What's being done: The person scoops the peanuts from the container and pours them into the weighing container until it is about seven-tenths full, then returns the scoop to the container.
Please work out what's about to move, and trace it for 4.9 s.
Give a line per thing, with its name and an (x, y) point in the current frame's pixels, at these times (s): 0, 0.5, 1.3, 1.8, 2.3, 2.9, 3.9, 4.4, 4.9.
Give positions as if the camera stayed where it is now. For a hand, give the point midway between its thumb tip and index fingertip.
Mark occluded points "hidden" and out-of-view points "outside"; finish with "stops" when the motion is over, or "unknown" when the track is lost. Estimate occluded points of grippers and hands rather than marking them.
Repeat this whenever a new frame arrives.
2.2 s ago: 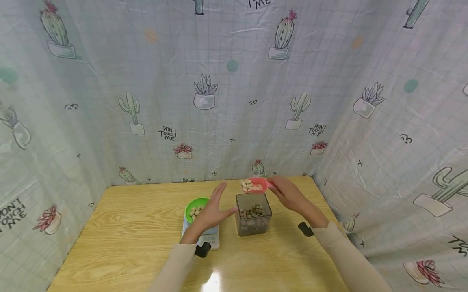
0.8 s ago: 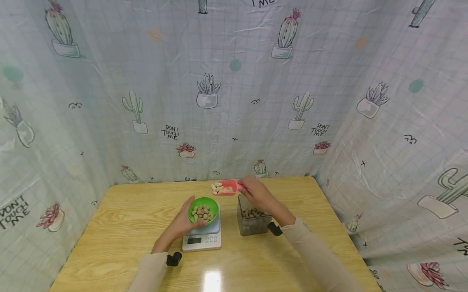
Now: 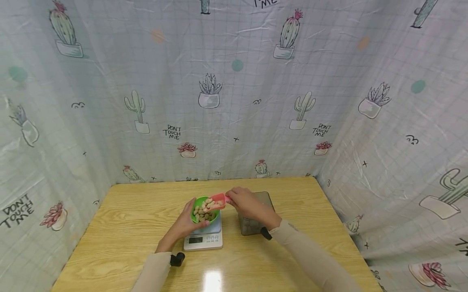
pink plastic scoop: (217, 202) (214, 203) (215, 197) (218, 193) (226, 186) (244, 181) (263, 192) (262, 199) (261, 202)
right hand: (224, 201) (220, 200) (222, 192) (226, 191) (234, 186) (254, 184) (273, 192) (270, 197) (266, 198)

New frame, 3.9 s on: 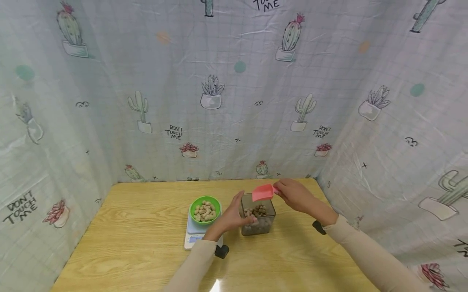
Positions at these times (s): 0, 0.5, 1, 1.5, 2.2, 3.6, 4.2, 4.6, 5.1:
pink plastic scoop: (264, 192) (263, 200) (261, 202) (258, 207) (257, 209) (264, 202) (268, 198) (269, 193) (261, 187)
right hand: (274, 192) (271, 197) (267, 198) (263, 205) (260, 209) (270, 203) (275, 199) (276, 194) (269, 188)

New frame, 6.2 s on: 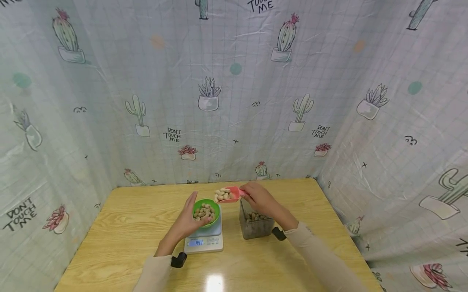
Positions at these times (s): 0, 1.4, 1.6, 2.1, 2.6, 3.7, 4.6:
pink plastic scoop: (230, 194) (214, 206) (213, 206) (214, 202) (216, 198) (246, 195) (253, 213)
left hand: (201, 205) (199, 213) (199, 213) (199, 213) (198, 212) (198, 199) (211, 197)
right hand: (238, 194) (220, 203) (219, 202) (220, 197) (223, 194) (256, 197) (260, 210)

